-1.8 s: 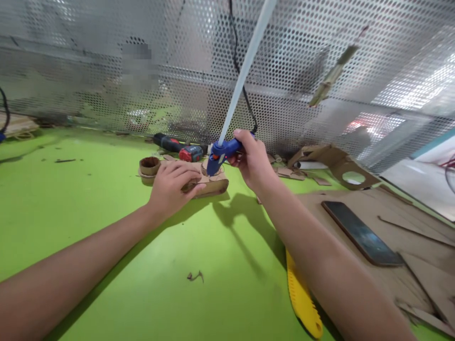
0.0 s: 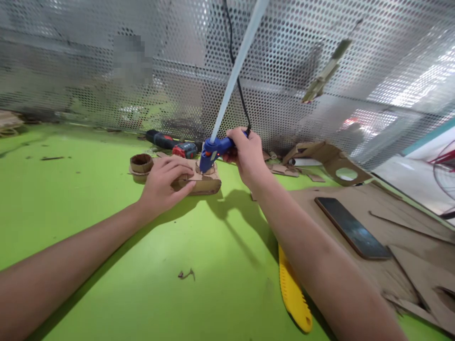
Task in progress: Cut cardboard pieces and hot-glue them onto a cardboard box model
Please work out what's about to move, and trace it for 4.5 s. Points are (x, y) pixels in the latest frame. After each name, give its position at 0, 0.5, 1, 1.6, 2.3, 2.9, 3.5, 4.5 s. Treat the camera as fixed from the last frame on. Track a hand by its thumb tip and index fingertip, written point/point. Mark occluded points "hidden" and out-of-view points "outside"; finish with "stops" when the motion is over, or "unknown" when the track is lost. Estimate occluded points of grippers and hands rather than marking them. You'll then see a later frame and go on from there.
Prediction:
right hand: (224, 129)/(235, 137) (224, 130)/(229, 138) (222, 125)/(227, 141) (221, 123)/(222, 146) (220, 120)/(222, 143) (220, 123)/(222, 139) (214, 125)/(217, 151) (215, 128)/(232, 147)

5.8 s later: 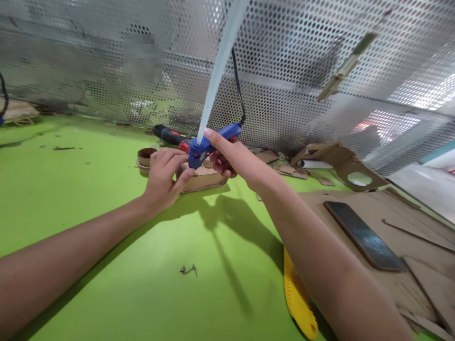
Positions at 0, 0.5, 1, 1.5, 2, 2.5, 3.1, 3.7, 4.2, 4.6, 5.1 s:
blue hot glue gun: (206, 147) (206, 146) (197, 147) (195, 149) (204, 143) (197, 146) (220, 136) (224, 136) stops
left hand: (193, 168)/(192, 164) (193, 169)/(193, 164) (190, 170)/(187, 166) (191, 172)/(188, 165) (196, 170)/(189, 167) (194, 168)/(185, 176) (196, 167)/(193, 171) (198, 168)/(192, 175) (199, 169)/(191, 173) (197, 168)/(192, 172) (195, 169)/(194, 170)
right hand: (198, 122)/(216, 160) (204, 114)/(223, 153) (189, 119)/(211, 153) (190, 120)/(217, 152) (206, 112)/(224, 144) (201, 114)/(220, 149) (226, 106)/(235, 138) (233, 107)/(238, 140) (229, 112)/(239, 142) (230, 115)/(240, 141) (232, 112)/(241, 138)

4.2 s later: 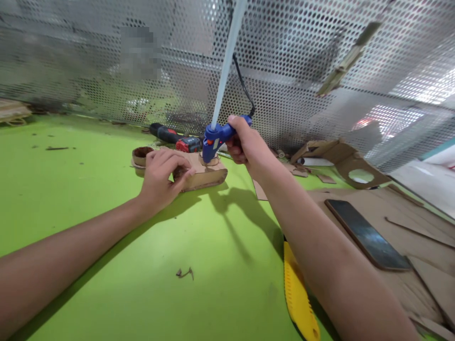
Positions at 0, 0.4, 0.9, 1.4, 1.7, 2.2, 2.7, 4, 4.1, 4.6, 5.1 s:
blue hot glue gun: (218, 136) (219, 136) (220, 135) (223, 132) (223, 134) (231, 132) (231, 132) (219, 141) stops
left hand: (195, 168)/(187, 172) (193, 167)/(188, 171) (191, 168)/(190, 168) (191, 166)/(188, 170) (203, 186)/(195, 191) (187, 164)/(188, 168) (202, 128)/(203, 135) (211, 155)/(207, 164) (210, 155)/(206, 165) (211, 156)/(206, 165) (211, 157)/(213, 160)
right hand: (225, 107)/(236, 139) (226, 111)/(237, 138) (228, 108)/(239, 135) (231, 109)/(241, 132) (233, 111)/(243, 134) (237, 112)/(248, 132) (240, 110)/(250, 132) (225, 118)/(237, 138) (224, 118)/(237, 139) (225, 118)/(238, 139) (226, 117)/(241, 139)

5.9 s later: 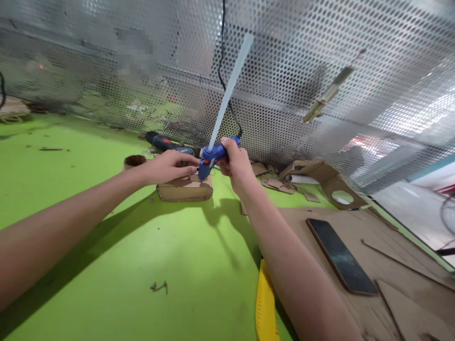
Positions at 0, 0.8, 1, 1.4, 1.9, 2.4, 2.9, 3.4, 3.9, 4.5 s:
blue hot glue gun: (213, 155) (217, 152) (215, 152) (211, 152) (207, 146) (200, 145) (208, 138) (212, 143) (214, 142) (211, 148)
left hand: (199, 170)/(203, 169) (198, 161)/(201, 161) (198, 143)/(204, 142) (214, 126)/(212, 126) (201, 105)/(199, 118) (194, 99)/(190, 114) (209, 135)/(206, 131) (204, 149)/(207, 142) (210, 149)/(210, 142) (207, 160)/(202, 151)
right hand: (219, 135)/(230, 157) (231, 125)/(229, 156) (229, 126)/(231, 156) (216, 122)/(227, 153) (217, 117)/(206, 129) (206, 134)/(209, 132) (216, 126)/(218, 123) (223, 123)/(219, 138) (222, 119)/(222, 147) (218, 120)/(224, 145)

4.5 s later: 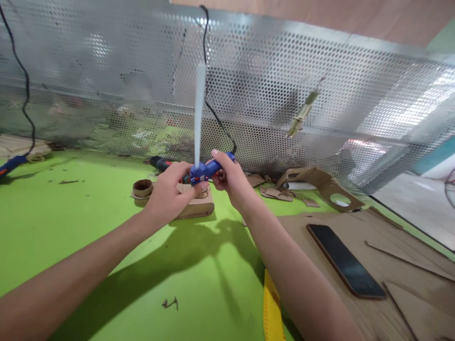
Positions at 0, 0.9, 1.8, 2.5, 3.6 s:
blue hot glue gun: (206, 170) (208, 188) (212, 197) (208, 186) (221, 186)
left hand: (204, 180)/(199, 173) (213, 202)/(198, 197) (217, 207)/(205, 202) (208, 193)/(202, 190) (196, 200)/(193, 180)
right hand: (210, 148)/(217, 166) (205, 163)/(206, 181) (208, 172)/(211, 192) (207, 173)/(219, 196) (219, 168)/(226, 183)

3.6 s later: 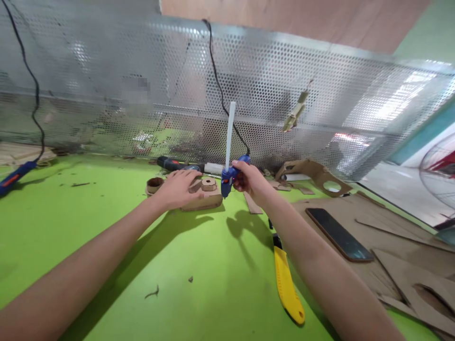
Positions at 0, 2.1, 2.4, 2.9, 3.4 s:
blue hot glue gun: (230, 177) (220, 182) (225, 185) (229, 188) (229, 188)
cardboard box model: (199, 196) hidden (204, 208) stops
right hand: (228, 162)/(235, 174) (221, 166)/(220, 180) (221, 168)/(222, 182) (223, 173)/(221, 182) (222, 174)/(221, 177)

